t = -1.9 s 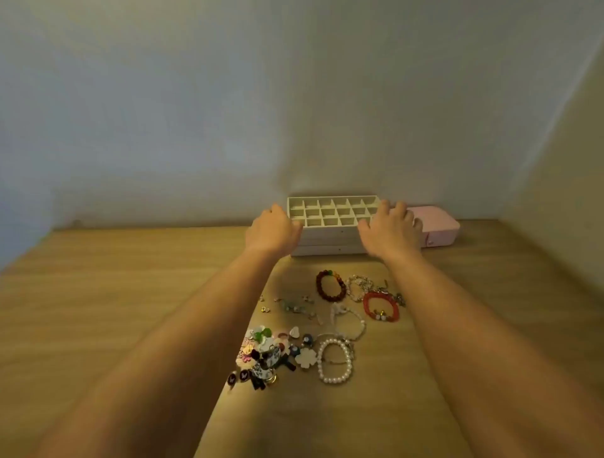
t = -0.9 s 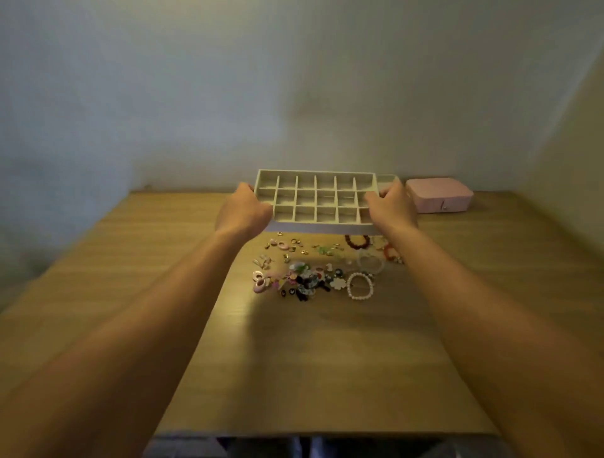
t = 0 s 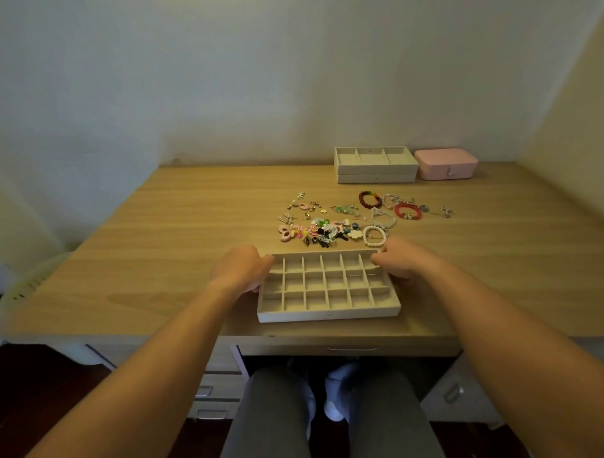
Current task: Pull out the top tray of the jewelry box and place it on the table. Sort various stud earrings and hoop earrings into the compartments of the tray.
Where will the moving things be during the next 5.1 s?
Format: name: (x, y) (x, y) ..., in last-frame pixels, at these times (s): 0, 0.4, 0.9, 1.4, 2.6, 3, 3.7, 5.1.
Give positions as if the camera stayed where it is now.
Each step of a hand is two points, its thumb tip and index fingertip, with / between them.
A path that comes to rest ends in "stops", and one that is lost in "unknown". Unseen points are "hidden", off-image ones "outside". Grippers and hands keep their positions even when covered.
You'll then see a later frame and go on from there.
cream compartment tray: (327, 285) (343, 280) stops
white flower earring with blue bead: (355, 233) (355, 233) (353, 224) (352, 214) (340, 224) (335, 237) (286, 255) (289, 265)
left hand: (266, 257)/(263, 281) (291, 216)/(277, 235) (327, 187)/(329, 200) (329, 206)/(337, 198) (346, 211)/(339, 200) (341, 225)/(339, 200) (283, 252)/(281, 239) (277, 258)/(291, 260)
right hand: (374, 258)/(387, 270) (374, 218)/(383, 231) (346, 242)/(350, 228) (352, 207)/(350, 210) (346, 202)/(339, 197) (336, 216)/(334, 213) (288, 235)/(289, 236) (285, 252)/(286, 248)

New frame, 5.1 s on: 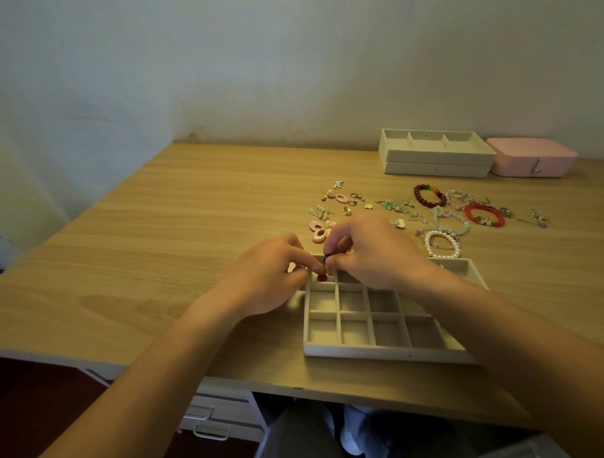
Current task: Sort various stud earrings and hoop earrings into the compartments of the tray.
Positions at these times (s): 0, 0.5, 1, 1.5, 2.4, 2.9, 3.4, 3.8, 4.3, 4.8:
white flower earring with blue bead: (322, 275) (322, 275) (322, 274) (340, 278) stops
white flower earring with blue bead: (409, 223) (409, 223) (409, 223) (409, 223) (409, 223) (409, 223) (410, 211) (408, 197) (385, 209) (344, 259)
left hand: (309, 267)/(328, 270) (320, 256)/(322, 251) (306, 254)/(321, 258) (308, 240)/(319, 243) (384, 202)/(389, 210) (378, 192)/(388, 197) (395, 212)/(407, 195) (397, 205)/(389, 197) (380, 206)/(381, 202) (340, 254)/(339, 253)
right hand: (320, 258)/(322, 253) (321, 259)/(318, 254) (330, 253)/(318, 253) (365, 238)/(347, 243) (417, 217)/(406, 212) (397, 234)/(392, 231) (405, 203)/(398, 201) (412, 193)/(407, 190) (399, 206)/(389, 206) (345, 252)/(342, 254)

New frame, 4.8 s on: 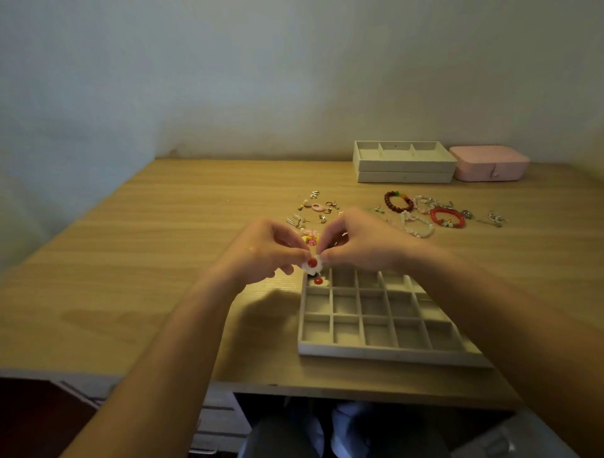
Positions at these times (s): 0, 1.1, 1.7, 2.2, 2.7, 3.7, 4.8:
white flower earring with blue bead: (312, 263) (319, 278) stops
left hand: (311, 258)/(310, 257) (312, 263)/(322, 266) (309, 263)/(319, 268) (316, 272)/(317, 273) (321, 279)/(318, 274) (317, 277)/(316, 278) (319, 267)/(321, 268)
right hand: (316, 256)/(314, 258) (327, 265)/(314, 259) (325, 274)/(315, 276) (324, 267)/(314, 276) (327, 265)/(326, 267) (332, 274)/(321, 271) (330, 268)/(317, 268)

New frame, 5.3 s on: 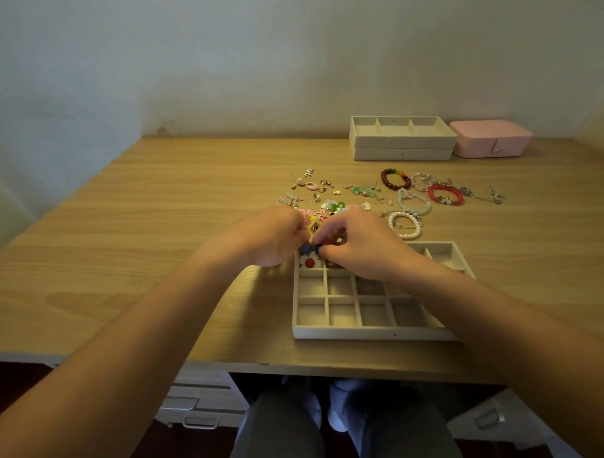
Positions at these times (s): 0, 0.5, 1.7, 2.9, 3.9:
left hand: (305, 230)/(300, 240) (313, 241)/(309, 243) (312, 257)/(312, 252) (287, 245)/(310, 256) (290, 249)/(314, 259)

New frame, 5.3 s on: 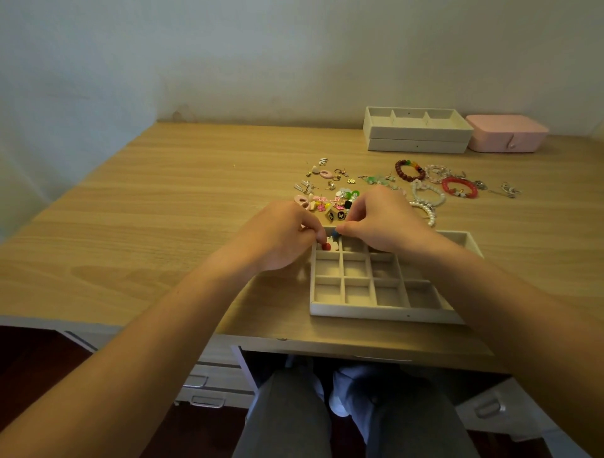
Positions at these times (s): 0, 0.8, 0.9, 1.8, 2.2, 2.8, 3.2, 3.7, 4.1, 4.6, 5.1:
pink oval hoop earring: (301, 199) hidden hidden (307, 187) (339, 169) (365, 180) (354, 214) (358, 236) (358, 244) stops
left hand: (310, 229)/(327, 242) (322, 217)/(327, 224) (318, 209)/(321, 216) (305, 191)/(305, 183) (338, 165)/(336, 156) (357, 191)/(358, 186) (357, 221)/(353, 212) (360, 233)/(352, 229) (358, 245)/(353, 238) (357, 237)/(366, 238) (343, 236)/(357, 246)
right hand: (333, 225)/(341, 231) (333, 230)/(337, 233) (336, 220)/(342, 228) (329, 174)/(319, 174) (341, 158)/(326, 182) (366, 172)/(355, 173) (365, 212)/(359, 195) (361, 230)/(361, 213) (358, 236)/(357, 220) (353, 237)/(352, 221) (352, 235)/(354, 224)

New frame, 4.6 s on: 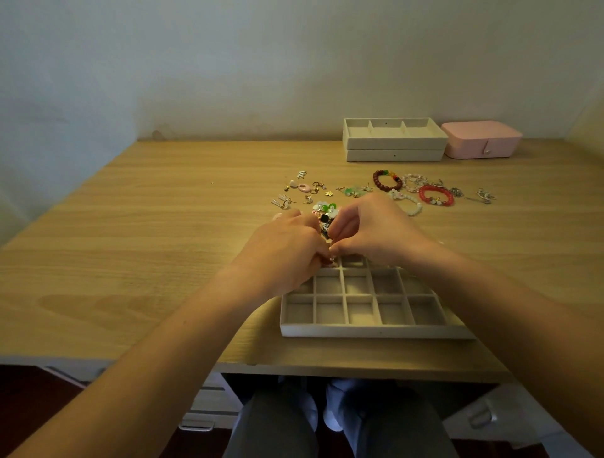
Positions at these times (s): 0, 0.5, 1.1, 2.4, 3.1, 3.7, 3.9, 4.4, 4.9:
left hand: (330, 252)/(340, 253) (316, 252)/(331, 262) (327, 247)/(323, 247) (337, 261)/(323, 242) (333, 265)/(333, 251) (337, 263)/(332, 251) (334, 267)/(330, 250) (330, 262)/(328, 248) (327, 264)/(328, 251)
right hand: (327, 253)/(326, 236) (326, 250)/(328, 239) (317, 247)/(329, 242) (325, 250)/(325, 250) (336, 248)/(334, 247) (329, 243)/(331, 234) (331, 242)/(332, 240) (325, 247)/(331, 251) (327, 244)/(328, 246)

